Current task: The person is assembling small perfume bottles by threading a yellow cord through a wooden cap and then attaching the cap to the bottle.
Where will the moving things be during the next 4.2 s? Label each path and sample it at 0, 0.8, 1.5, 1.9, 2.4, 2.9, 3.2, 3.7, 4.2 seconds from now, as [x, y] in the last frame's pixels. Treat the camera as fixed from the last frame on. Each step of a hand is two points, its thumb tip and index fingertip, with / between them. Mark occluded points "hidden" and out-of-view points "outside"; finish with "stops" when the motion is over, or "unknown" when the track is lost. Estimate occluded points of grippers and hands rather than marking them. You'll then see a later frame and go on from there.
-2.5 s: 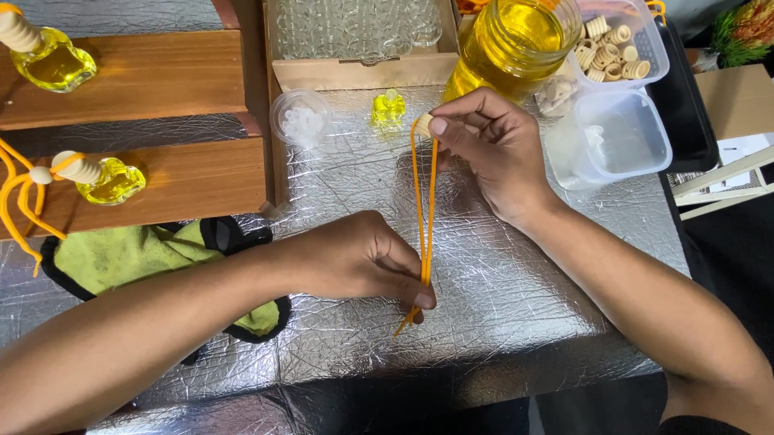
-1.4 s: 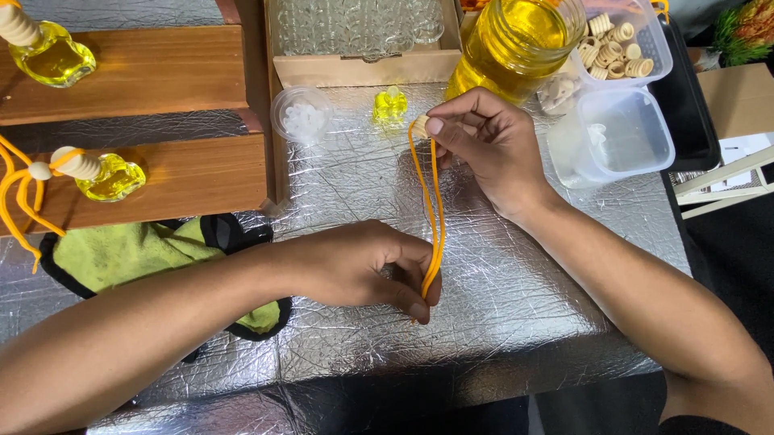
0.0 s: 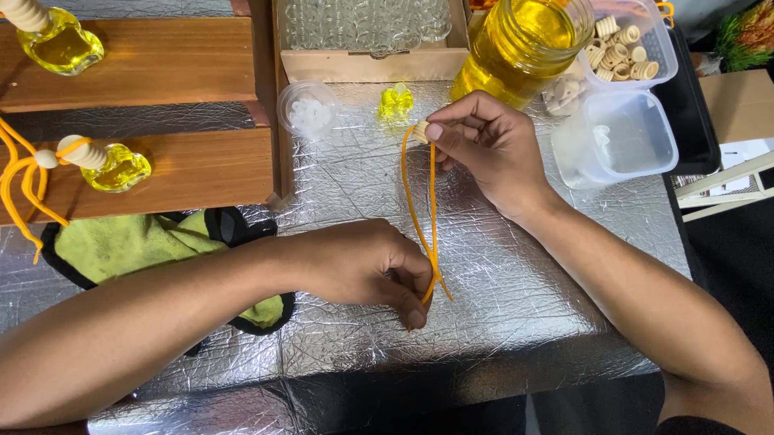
ribbed wooden cap: [422, 132] [420, 139] [410, 163] [414, 160] [431, 124] [433, 121] [434, 119] [430, 122] [437, 114]
orange-yellow cord: [429, 230] [434, 218] [431, 241] [412, 243] [434, 202] [436, 224] stops
left hand: [426, 328]/[424, 317] [442, 278]/[443, 278] [403, 164]/[397, 158] [406, 174]/[398, 177] [431, 226]/[443, 226] [435, 307]/[451, 304] [429, 317]/[443, 312] [433, 318]/[427, 313] [435, 295]/[438, 289]
right hand: [429, 133]/[430, 124] [428, 138]/[428, 126] [415, 173]/[418, 156] [426, 162]/[428, 148] [440, 125]/[447, 119] [442, 119]/[448, 115] [442, 117]/[448, 114] [439, 119]/[445, 115] [445, 116]/[453, 110]

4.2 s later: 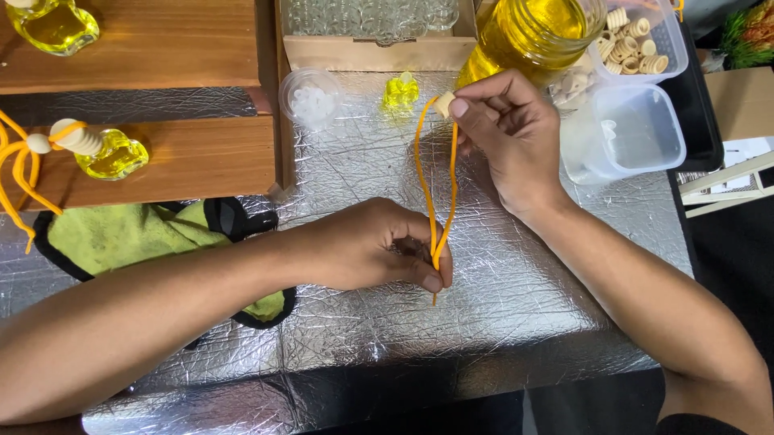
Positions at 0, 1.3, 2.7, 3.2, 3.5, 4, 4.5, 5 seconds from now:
ribbed wooden cap: [445, 105] [447, 112] [421, 142] [420, 162] [436, 147] [440, 133] [445, 141] [440, 146]
orange-yellow cord: [440, 217] [424, 208] [442, 223] [448, 234] [452, 225] [450, 231] [459, 221] [453, 222]
small glass bottle of yellow perfume: [400, 92] [400, 92] [406, 78] [402, 132] [406, 146] [439, 197] [417, 162] [412, 155]
left hand: [440, 289]/[443, 283] [443, 298]/[399, 304] [413, 148]/[415, 103] [400, 147]/[406, 103] [411, 159]/[414, 139] [438, 218]/[437, 211] [421, 182]/[424, 166] [418, 178]/[423, 164]
right hand: [453, 107]/[462, 102] [458, 108]/[439, 98] [429, 136]/[419, 87] [429, 161]/[416, 122] [441, 147]/[429, 133] [447, 134]/[437, 116] [458, 144]/[446, 121] [450, 153]/[435, 128]

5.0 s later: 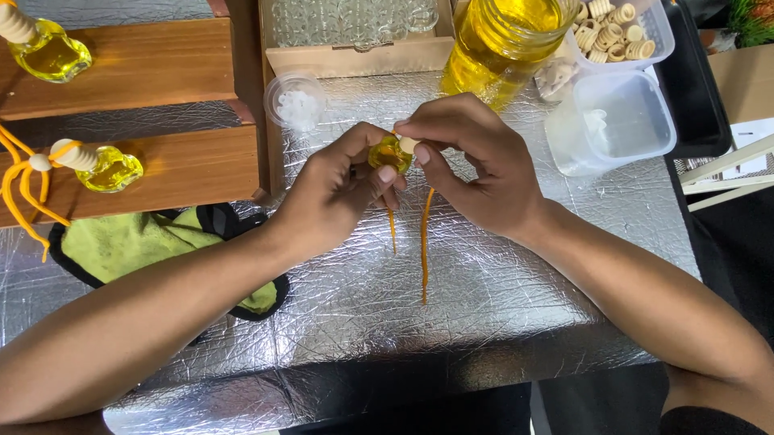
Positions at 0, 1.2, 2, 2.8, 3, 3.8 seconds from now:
left hand: [395, 176]/[400, 162] [381, 153]/[406, 130] [408, 185]/[394, 150] [398, 164]/[387, 151] [385, 149]/[387, 148] [374, 143]/[384, 137]
right hand: [419, 150]/[402, 127] [411, 148]/[401, 121] [404, 153]/[399, 127] [399, 158]/[394, 134] [417, 152]/[390, 144] [399, 168]/[399, 144]

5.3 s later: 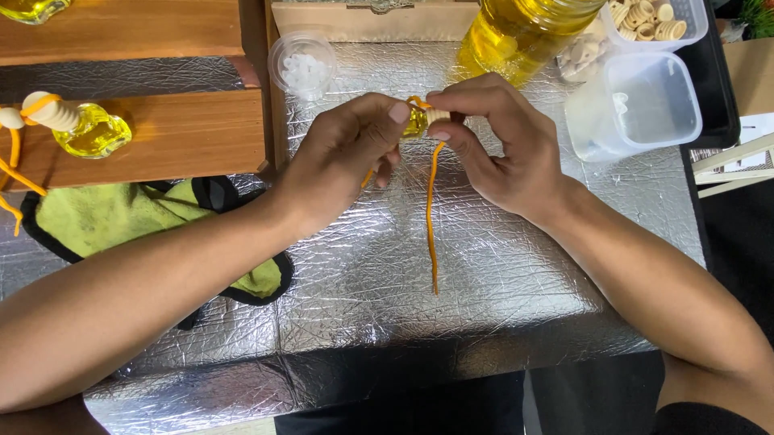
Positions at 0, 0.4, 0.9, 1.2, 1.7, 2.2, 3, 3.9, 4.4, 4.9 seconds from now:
ribbed wooden cap: [438, 118] [433, 122] [426, 130] [431, 127] [433, 132] [443, 120] [440, 137] [435, 148] [436, 137] [439, 139]
orange-yellow cord: [431, 193] [429, 194] [427, 198] [424, 199] [423, 196] [423, 194] [424, 202] stops
small glass bottle of yellow perfume: [412, 122] [399, 127] [393, 132] [397, 129] [407, 130] [407, 122] [400, 136] [401, 146] [402, 141] [405, 136]
left hand: [403, 116]/[417, 133] [413, 159]/[411, 111] [407, 153]/[412, 137] [417, 147]/[423, 124] [407, 123]/[416, 121] [420, 145]/[416, 99] [419, 145]/[424, 149] [425, 166]/[412, 148] [427, 162]/[419, 141] [422, 150]/[422, 130]
right hand: [436, 128]/[438, 100] [432, 132]/[436, 110] [426, 146]/[431, 121] [432, 145]/[439, 119] [430, 152]/[442, 130] [442, 134]/[446, 101] [433, 152]/[445, 145] [428, 158]/[449, 162] [431, 150]/[454, 163] [436, 150]/[459, 164]

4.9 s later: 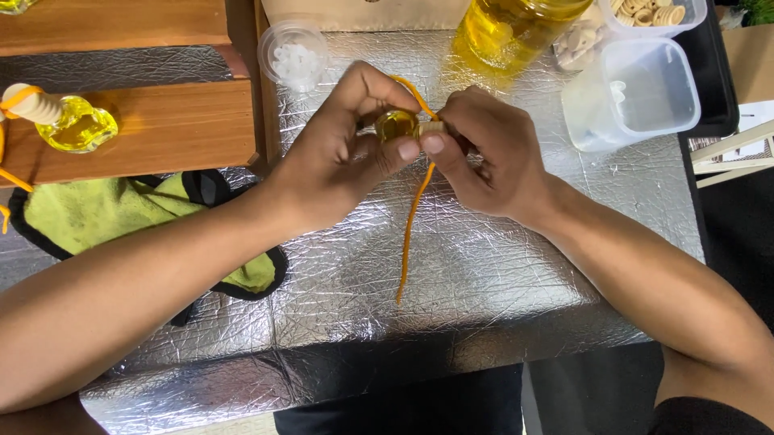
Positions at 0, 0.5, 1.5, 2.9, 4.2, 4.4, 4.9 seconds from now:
ribbed wooden cap: [432, 129] [426, 130] [430, 132] [438, 146] [438, 130] stops
orange-yellow cord: [417, 197] [406, 198] [408, 201] [419, 213] [408, 207] [407, 205] [415, 212]
small glass bottle of yellow perfume: [397, 126] [396, 136] [393, 131] [410, 154] [401, 138] stops
left hand: [413, 140]/[414, 120] [412, 131]/[409, 126] [410, 144]/[413, 139] [425, 179]/[434, 168] [429, 165]/[408, 136] stops
right hand: [429, 140]/[453, 154] [422, 143]/[448, 155] [426, 147]/[439, 151] [437, 148]/[451, 156] [425, 146]/[443, 141] [420, 150]/[440, 138] [419, 147]/[438, 133]

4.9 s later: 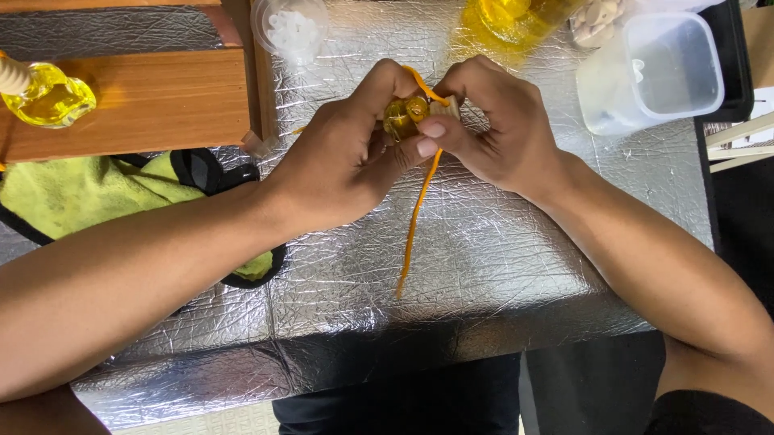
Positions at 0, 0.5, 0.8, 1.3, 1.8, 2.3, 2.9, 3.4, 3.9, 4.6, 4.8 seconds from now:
ribbed wooden cap: [443, 109] [435, 109] [433, 106] [415, 111] [411, 110] [422, 94] [440, 143] hidden hidden hidden hidden
orange-yellow cord: [421, 197] [420, 185] [427, 190] [407, 180] [440, 164] [463, 145] [479, 69] [414, 86] [458, 68] [464, 62] [465, 62]
small glass bottle of yellow perfume: [405, 117] [402, 113] [399, 110] [378, 101] [372, 100] [381, 100] [424, 156] [410, 149] [423, 136] [421, 127] [420, 129]
left hand: [435, 143]/[414, 114] [426, 132]/[407, 133] [427, 130]/[413, 127] [398, 117]/[396, 131] [390, 108]/[390, 128] [405, 117]/[400, 122] [431, 171]/[447, 136] [428, 119]/[432, 114] [428, 106]/[431, 113] [432, 96]/[425, 115] [432, 95]/[426, 114]
right hand: [428, 126]/[446, 112] [442, 120]/[446, 121] [441, 113]/[451, 124] [404, 140]/[407, 76] [410, 137]/[422, 106] [441, 76]/[445, 74] [504, 12]/[527, 11] [441, 84]/[434, 77] outside outside outside

